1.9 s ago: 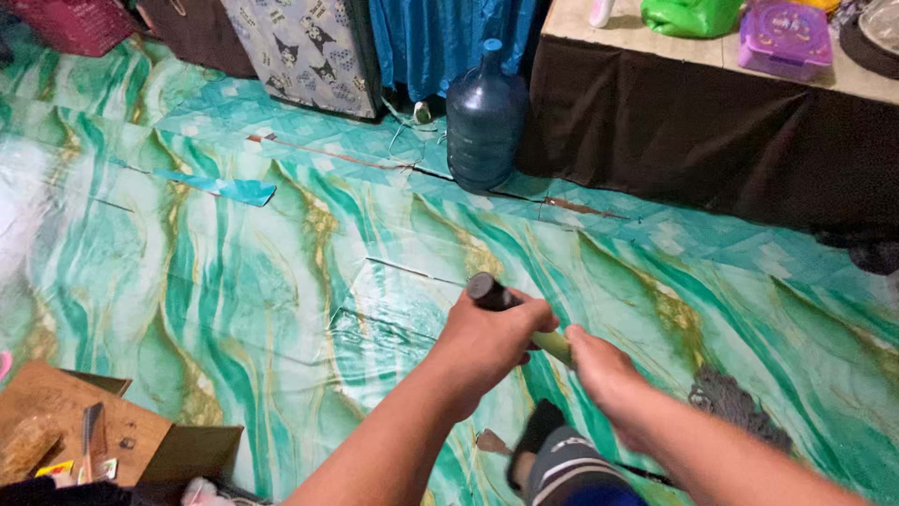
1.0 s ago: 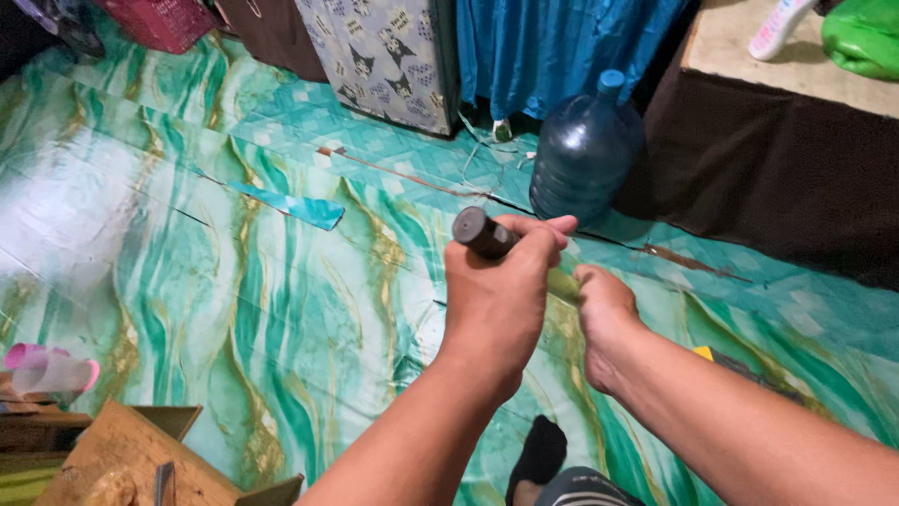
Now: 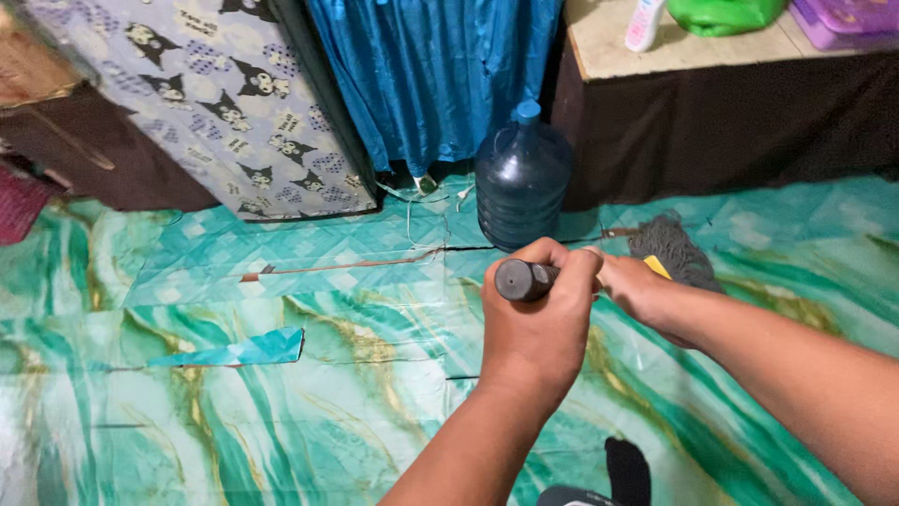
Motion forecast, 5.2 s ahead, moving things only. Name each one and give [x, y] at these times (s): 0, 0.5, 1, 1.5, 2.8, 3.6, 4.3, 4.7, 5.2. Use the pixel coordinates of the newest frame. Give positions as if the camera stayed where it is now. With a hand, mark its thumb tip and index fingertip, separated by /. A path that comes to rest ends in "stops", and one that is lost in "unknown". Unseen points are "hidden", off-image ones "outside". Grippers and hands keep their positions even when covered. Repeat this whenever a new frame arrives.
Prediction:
string mop with green handle: [598, 280] [621, 388] outside [781, 375] [519, 412] outside outside [504, 465] outside
left hand: [591, 254]/[585, 294] [599, 395]/[578, 421] [773, 501]/outside [857, 311]/[825, 333] [494, 364]/[475, 384] outside outside [465, 406]/[467, 418] outside
right hand: [580, 260]/[564, 279] [601, 360]/[588, 356] outside [784, 369]/[739, 386] [563, 403]/[546, 424] outside outside [498, 466]/[535, 478] outside

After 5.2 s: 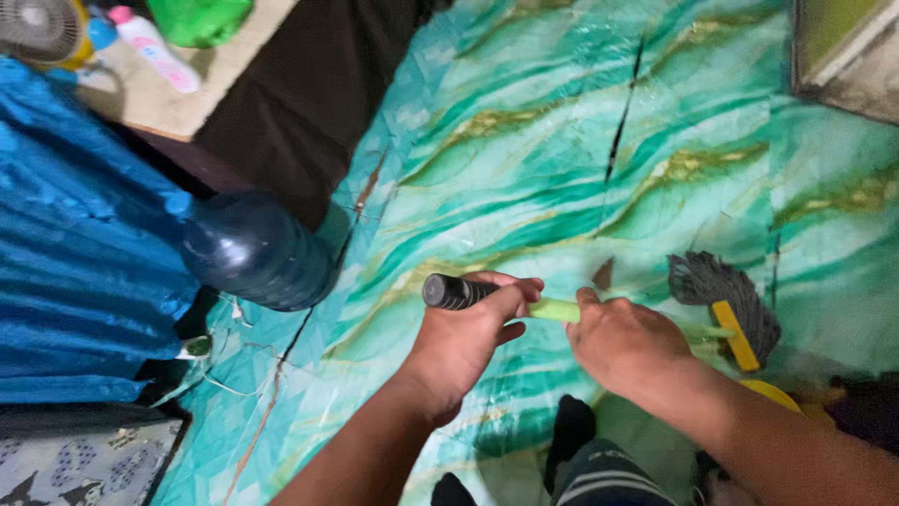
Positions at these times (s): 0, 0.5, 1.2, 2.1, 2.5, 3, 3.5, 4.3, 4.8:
string mop with green handle: [565, 311] [689, 228] [439, 281] [496, 258] [518, 174] [337, 257] [382, 423] [392, 182] [373, 363]
left hand: [523, 292]/[533, 292] [691, 180]/[678, 197] [373, 277]/[380, 289] [461, 274]/[475, 280] [482, 153]/[489, 172] [230, 274]/[273, 285] outside/[368, 495] [402, 185]/[393, 191] [359, 410]/[363, 399]
right hand: [569, 324]/[589, 302] [680, 251]/[687, 233] [467, 284]/[453, 248] [491, 265]/[491, 262] [514, 197]/[521, 184] [357, 260]/[355, 257] [410, 409]/[390, 408] [418, 188]/[398, 187] [393, 368]/[379, 365]

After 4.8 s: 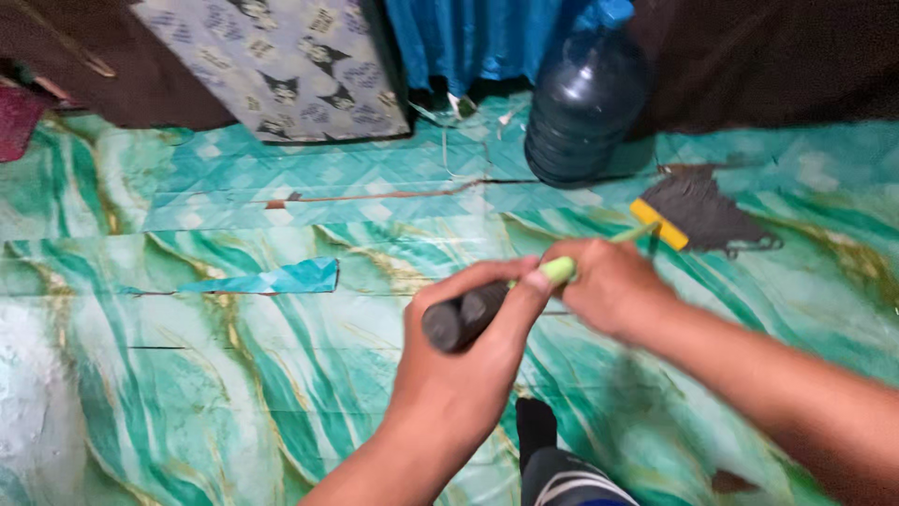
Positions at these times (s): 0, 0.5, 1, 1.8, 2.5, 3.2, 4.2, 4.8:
string mop with green handle: [562, 270] [504, 282] [596, 201] [451, 300] [338, 293] [252, 150] [260, 246] [270, 337]
left hand: [544, 285]/[544, 281] [449, 307]/[463, 296] [577, 191]/[580, 193] [379, 266]/[397, 275] [198, 270]/[225, 290] [141, 106]/[173, 123] [125, 189]/[161, 206] [85, 285]/[113, 300]
right hand: [548, 286]/[543, 270] [501, 302]/[504, 274] [591, 235]/[601, 188] [469, 318]/[494, 290] [408, 300]/[398, 279] [274, 184]/[289, 165] [311, 262]/[335, 268] [338, 349]/[364, 357]

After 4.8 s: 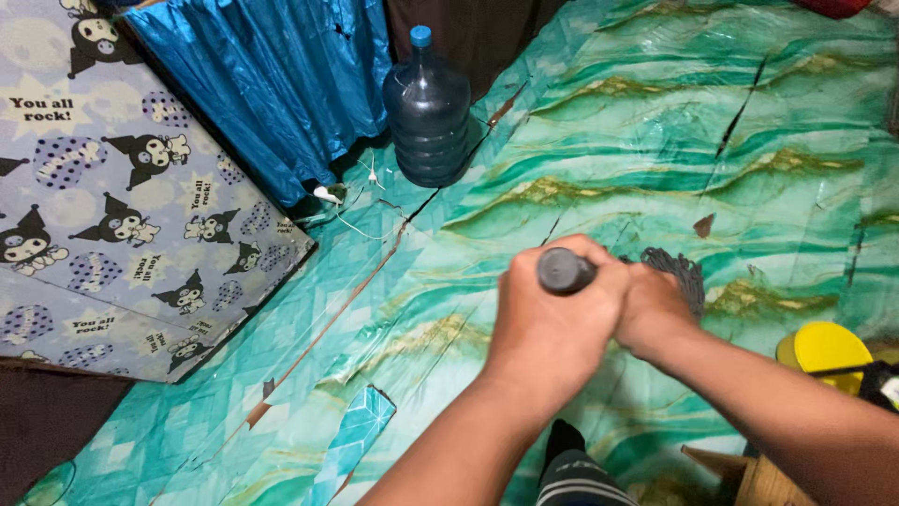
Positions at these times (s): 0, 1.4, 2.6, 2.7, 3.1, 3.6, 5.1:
string mop with green handle: [624, 278] [748, 284] [462, 408] [482, 430] [607, 417] [731, 371] [466, 325]
left hand: [615, 274]/[614, 287] [775, 276]/[772, 280] [420, 446]/[434, 452] [438, 465]/[451, 465] [597, 447]/[602, 443] [763, 405]/[751, 397] [424, 346]/[429, 354]
right hand: [597, 305]/[606, 298] [709, 310]/[698, 291] [457, 408]/[463, 386] [476, 425]/[478, 402] [601, 409]/[607, 394] [694, 390]/[686, 365] [457, 334]/[471, 322]

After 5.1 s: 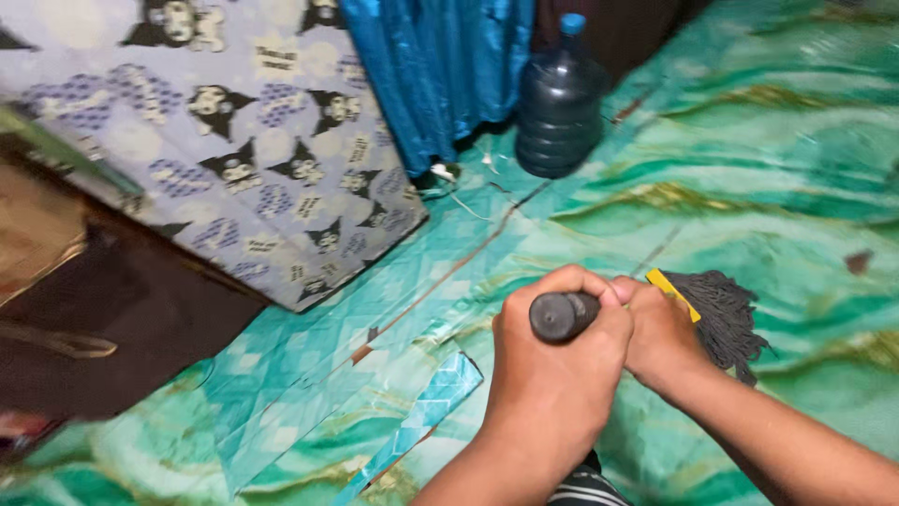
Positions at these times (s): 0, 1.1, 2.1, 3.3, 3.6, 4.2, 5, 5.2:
string mop with green handle: [622, 301] [652, 189] [600, 220] [539, 451] outside [604, 475] [586, 400] [648, 456]
left hand: [616, 309]/[615, 317] [675, 180]/[665, 186] [642, 228]/[629, 225] outside outside outside [578, 455]/[586, 439] outside/[652, 495]
right hand: [591, 311]/[604, 302] [620, 204]/[632, 213] [590, 247]/[580, 229] [535, 434]/[532, 400] [608, 491]/[612, 460] [600, 443]/[596, 422] [575, 386]/[557, 357] [633, 429]/[618, 397]

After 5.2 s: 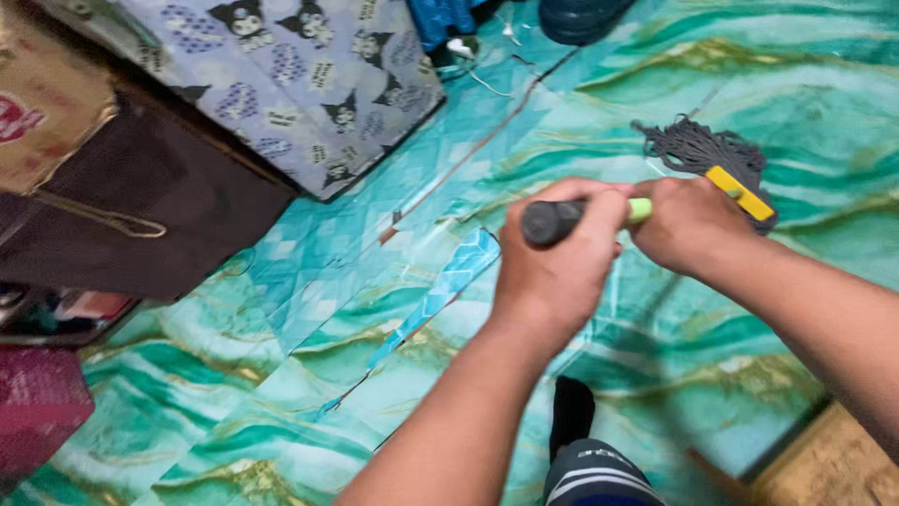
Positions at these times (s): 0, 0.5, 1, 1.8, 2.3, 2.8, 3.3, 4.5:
string mop with green handle: [639, 209] [814, 315] [474, 311] [434, 488] [510, 470] [333, 368] [428, 367] [364, 373]
left hand: [620, 192]/[631, 194] [837, 369]/[814, 351] [384, 374]/[402, 365] outside outside/[426, 501] [206, 439]/[235, 419] [370, 464]/[374, 445] [340, 438]/[338, 418]
right hand: [633, 217]/[622, 197] [748, 338]/[796, 320] [487, 304]/[501, 271] [471, 460]/[488, 416] [534, 433]/[558, 427] [370, 344]/[387, 330] [455, 357]/[459, 334] [390, 375]/[386, 342]

